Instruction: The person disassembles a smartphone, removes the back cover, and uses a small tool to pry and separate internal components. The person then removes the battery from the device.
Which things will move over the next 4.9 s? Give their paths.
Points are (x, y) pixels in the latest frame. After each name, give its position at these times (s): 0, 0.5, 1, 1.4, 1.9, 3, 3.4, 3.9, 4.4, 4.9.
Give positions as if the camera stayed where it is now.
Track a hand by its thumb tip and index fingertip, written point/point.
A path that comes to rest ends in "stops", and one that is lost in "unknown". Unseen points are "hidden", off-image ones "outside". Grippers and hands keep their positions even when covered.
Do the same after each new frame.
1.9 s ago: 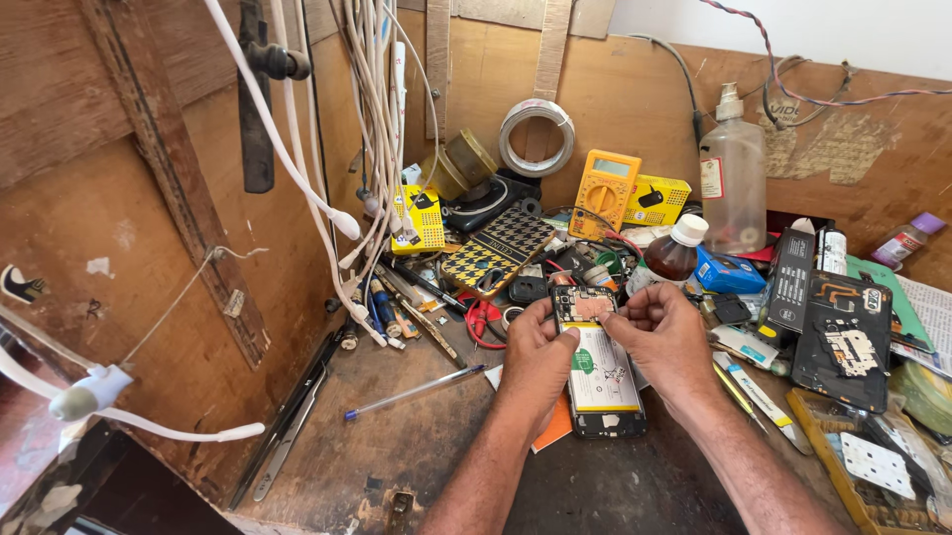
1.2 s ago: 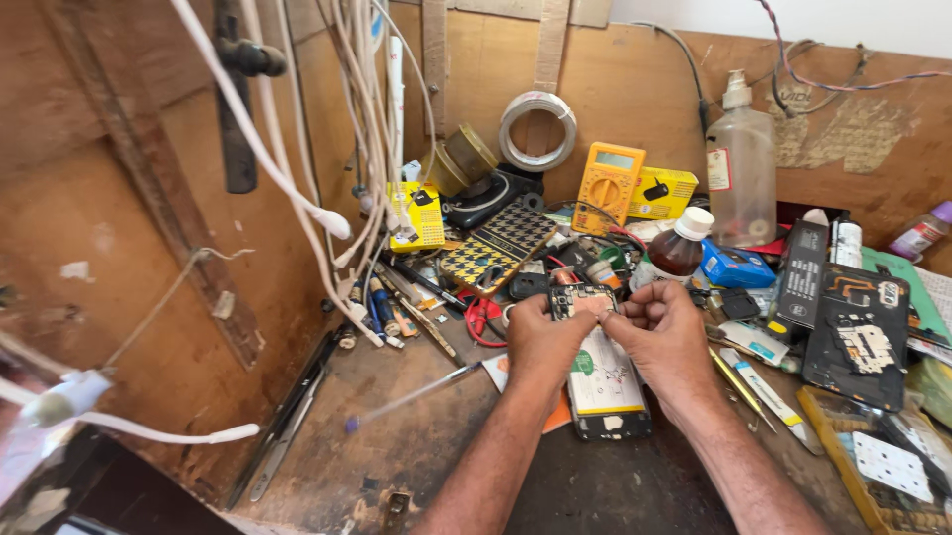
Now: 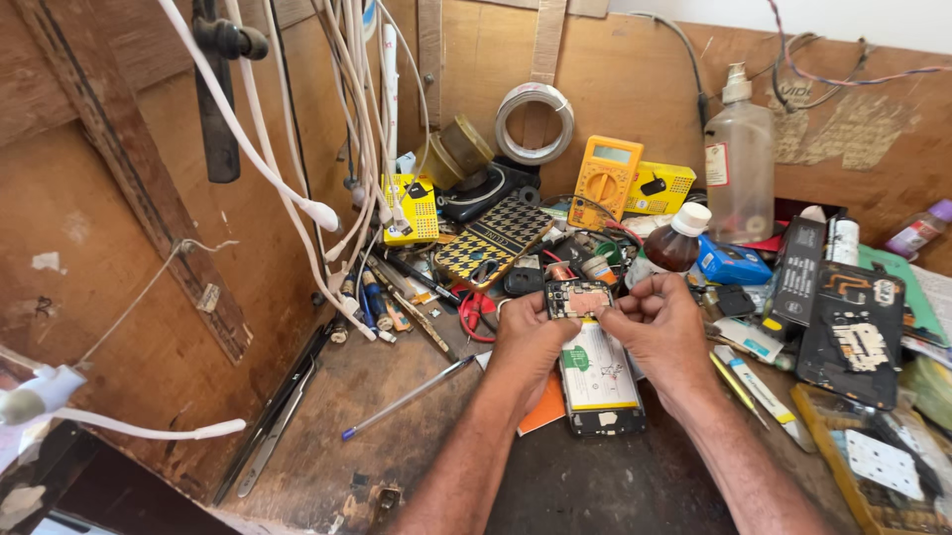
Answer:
opened black smartphone: (595, 358) (595, 362) (596, 362) (593, 355) (593, 355) (592, 350) (580, 324) (561, 334) (556, 333) (569, 333)
white phone battery with yellow edges: (598, 367) (598, 370) (599, 369) (596, 362) (596, 360) (595, 355) (581, 327) (561, 338) (556, 339) (571, 339)
left hand: (579, 325)/(584, 303) (579, 328)/(583, 304) (577, 328)/(583, 303) (572, 316)/(577, 293) (556, 299)/(573, 290) (574, 322)/(574, 289) (522, 275)/(556, 267) (498, 276)/(595, 289) (503, 278)/(584, 283) (501, 278)/(597, 288)
right hand: (603, 314)/(631, 297) (600, 316)/(629, 299) (610, 313)/(633, 300) (640, 308)/(637, 299) (628, 314)/(620, 307) (623, 305)/(631, 299) (625, 328)/(620, 312) (578, 330)/(574, 323) (570, 328)/(567, 326) (611, 345)/(616, 332)

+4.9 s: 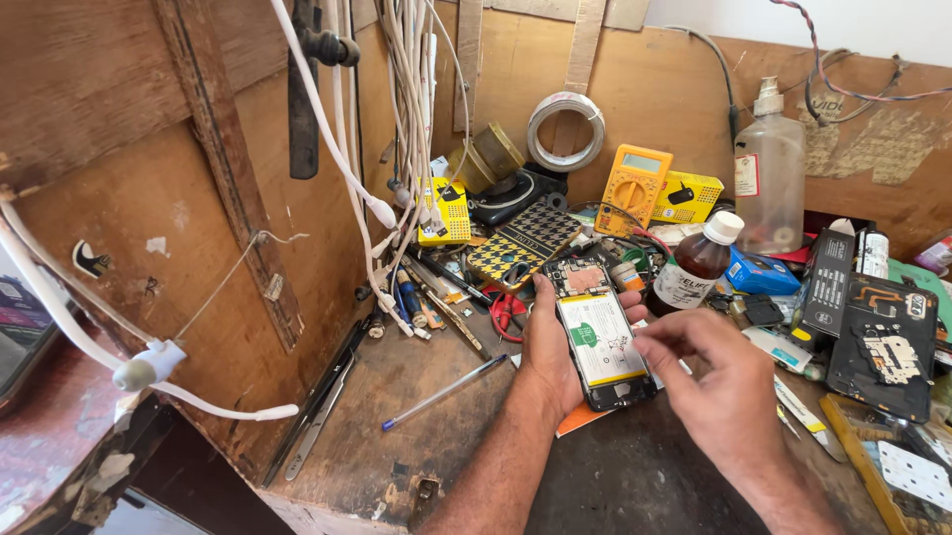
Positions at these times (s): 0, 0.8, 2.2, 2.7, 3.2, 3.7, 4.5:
left hand: (533, 277)/(628, 290) (543, 277)/(621, 291) (543, 279)/(626, 293) (547, 278)/(624, 291) (550, 278)/(608, 291) (554, 276)/(624, 287) (552, 277)/(624, 289)
right hand: (645, 344)/(651, 332) (618, 411)/(616, 388) (636, 299)/(628, 295) (619, 301)/(617, 293) (621, 293)/(617, 285) (616, 285)/(610, 294) (617, 282)/(610, 290)

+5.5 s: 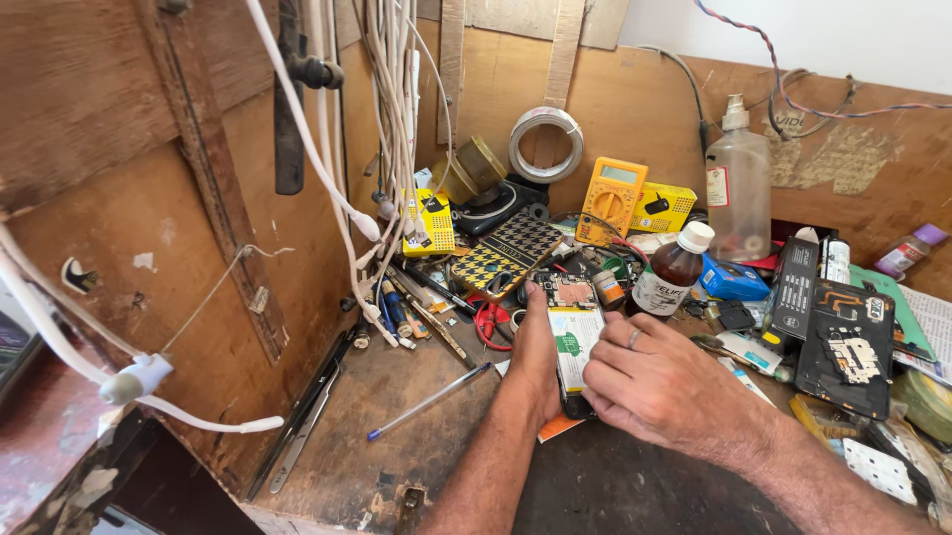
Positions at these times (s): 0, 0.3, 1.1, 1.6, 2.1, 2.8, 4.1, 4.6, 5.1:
white phone battery with yellow edges: (576, 345) (577, 346) (580, 319) (598, 310) (688, 335) (682, 361) (690, 362) (706, 360) (687, 346)
right hand: (592, 399)/(608, 385) (596, 395)/(601, 369) (624, 352)/(602, 316) (633, 328)/(628, 309) (703, 330)/(708, 315) (689, 352)/(696, 333) (679, 355)/(691, 331) (717, 338)/(698, 330) (698, 328)/(669, 310)

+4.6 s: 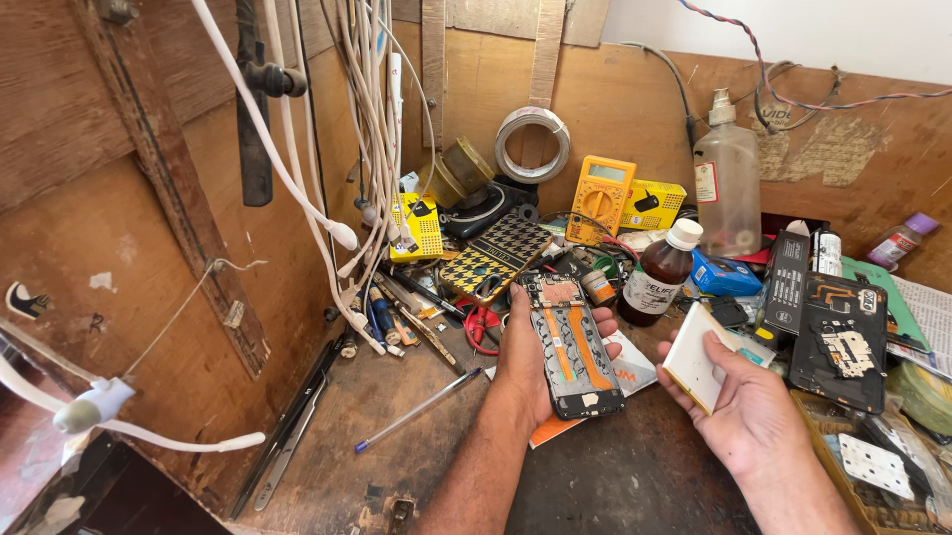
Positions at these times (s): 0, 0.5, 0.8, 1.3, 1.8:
white phone battery with yellow edges: (701, 358) (680, 345) (672, 355) (677, 364) (691, 358)
left hand: (511, 287)/(588, 294) (514, 286)/(589, 292) (517, 285)/(605, 296) (536, 284)/(600, 297) (580, 313)/(595, 289)
right hand: (711, 336)/(692, 328) (690, 327)/(662, 309) (672, 335)/(657, 315) (713, 323)/(651, 325) (739, 324)/(673, 316)

